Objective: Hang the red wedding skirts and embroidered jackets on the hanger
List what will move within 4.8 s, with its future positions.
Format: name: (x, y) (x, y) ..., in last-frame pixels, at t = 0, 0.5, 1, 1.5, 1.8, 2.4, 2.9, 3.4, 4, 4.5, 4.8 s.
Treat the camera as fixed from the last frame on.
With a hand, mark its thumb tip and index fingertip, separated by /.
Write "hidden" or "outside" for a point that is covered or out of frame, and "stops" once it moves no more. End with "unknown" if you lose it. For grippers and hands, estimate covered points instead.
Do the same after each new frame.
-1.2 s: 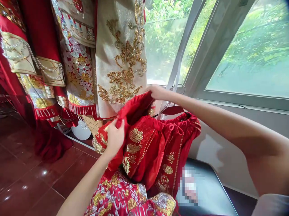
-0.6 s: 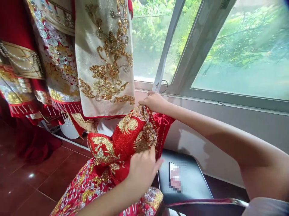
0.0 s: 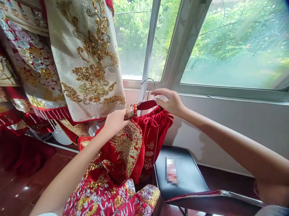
red jacket with gold embroidery: (120, 147) (125, 142) (126, 140) (129, 142) (126, 143) (126, 139) (126, 140) (125, 139) (125, 139) (127, 136) (125, 128)
left hand: (128, 120)/(128, 115) (141, 117)/(136, 117) (139, 115)/(137, 113) (142, 116)/(139, 114) (141, 115)/(133, 114) (152, 109)/(165, 104) (156, 107)/(159, 109) (156, 107)/(158, 110) (156, 108)/(159, 104) (155, 104)/(157, 106) (157, 104)/(164, 94)
right hand: (153, 100)/(145, 97) (165, 107)/(165, 112) (150, 116)/(150, 120) (143, 116)/(144, 119) (153, 115)/(153, 120) (157, 113)/(157, 117) (158, 113)/(158, 117) (157, 118)/(153, 118) (166, 111)/(164, 116) (170, 102)/(169, 104) (162, 107)/(164, 112)

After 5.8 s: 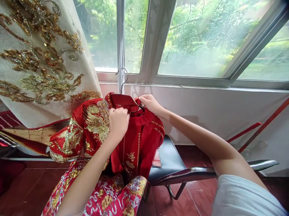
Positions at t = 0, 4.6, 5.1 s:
red jacket with gold embroidery: (96, 127) (106, 124) (108, 122)
left hand: (127, 113)/(128, 116) (146, 84)/(145, 87) (152, 93)/(149, 95)
right hand: (140, 100)/(144, 104) (165, 115)/(166, 109) (156, 106)/(158, 93)

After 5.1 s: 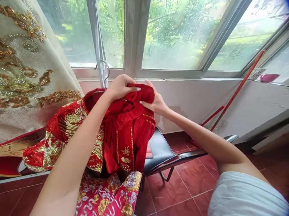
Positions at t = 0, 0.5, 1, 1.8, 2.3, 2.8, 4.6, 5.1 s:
red jacket with gold embroidery: (93, 126) (102, 130) (102, 131) (108, 134) (107, 132) (104, 137) (109, 128) (109, 127)
left hand: (136, 89)/(133, 92) (140, 106)/(142, 102) unknown
right hand: (142, 102)/(142, 89) (165, 94)/(158, 87) (135, 120)/(133, 117) (140, 117)/(134, 112) (137, 113)/(135, 111) (135, 136)/(141, 116) (132, 163)/(132, 163) (123, 179)/(124, 172)

